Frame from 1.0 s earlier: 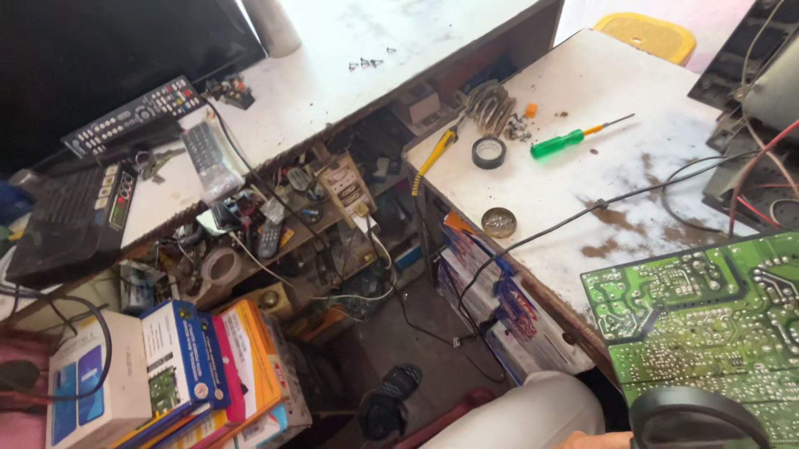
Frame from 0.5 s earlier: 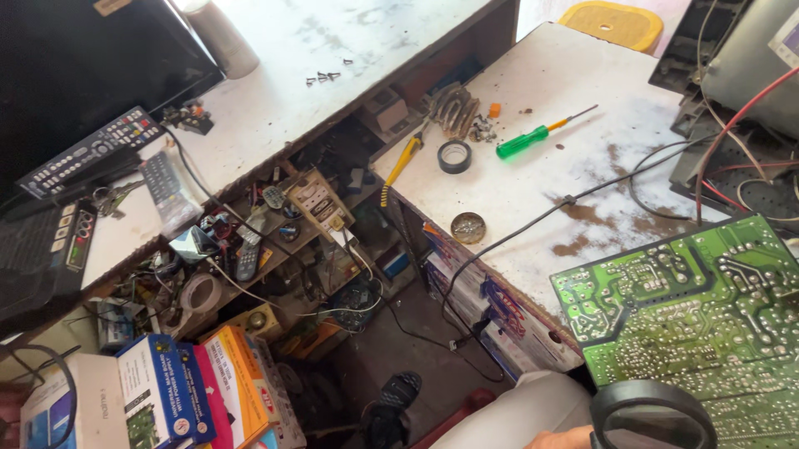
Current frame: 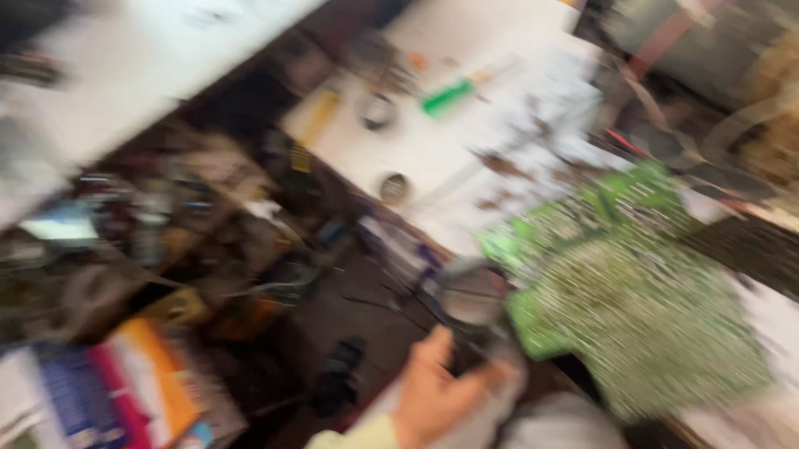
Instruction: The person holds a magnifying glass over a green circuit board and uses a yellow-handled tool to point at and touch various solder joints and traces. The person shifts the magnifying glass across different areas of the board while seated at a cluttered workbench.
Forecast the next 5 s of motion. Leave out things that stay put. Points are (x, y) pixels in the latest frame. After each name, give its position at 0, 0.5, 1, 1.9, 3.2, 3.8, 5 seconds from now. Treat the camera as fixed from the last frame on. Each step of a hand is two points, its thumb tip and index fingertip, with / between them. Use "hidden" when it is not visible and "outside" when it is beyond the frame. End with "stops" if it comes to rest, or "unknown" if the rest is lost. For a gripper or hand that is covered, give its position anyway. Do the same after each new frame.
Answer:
black magnifying glass: (472, 312) (475, 298) (440, 248) (581, 380) (580, 388) (581, 388) (598, 397)
yellow-handled tool: hidden outside (630, 428) (626, 413) (567, 389) (571, 396) (597, 399)
large green circuit board: (618, 293) (617, 284) (581, 252) (547, 233) (540, 232) (549, 234) (557, 236)
left hand: (509, 370)/(490, 341) (519, 359)/(500, 338) (495, 301)/(477, 280) (548, 436)/(557, 416) (546, 445)/(568, 413) (547, 444)/(569, 414) outside/(574, 427)
right hand: outside/(715, 442) (654, 430)/(674, 436) (601, 387)/(612, 382) (601, 372)/(617, 371) (560, 370)/(585, 359) (564, 375)/(588, 364) (605, 382)/(633, 372)

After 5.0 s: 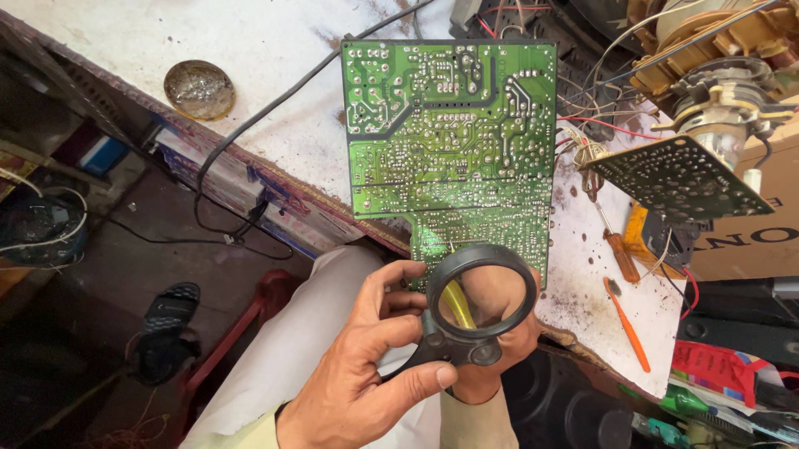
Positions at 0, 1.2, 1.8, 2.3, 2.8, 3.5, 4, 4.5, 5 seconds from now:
black magnifying glass: (471, 313) (482, 315) (485, 315) (493, 315) stops
yellow-handled tool: (458, 306) (475, 305) (481, 305) (490, 305) stops
left hand: (446, 381)/(449, 345) (458, 383)/(450, 350) (460, 383)/(457, 347) (466, 385)/(459, 348) stops

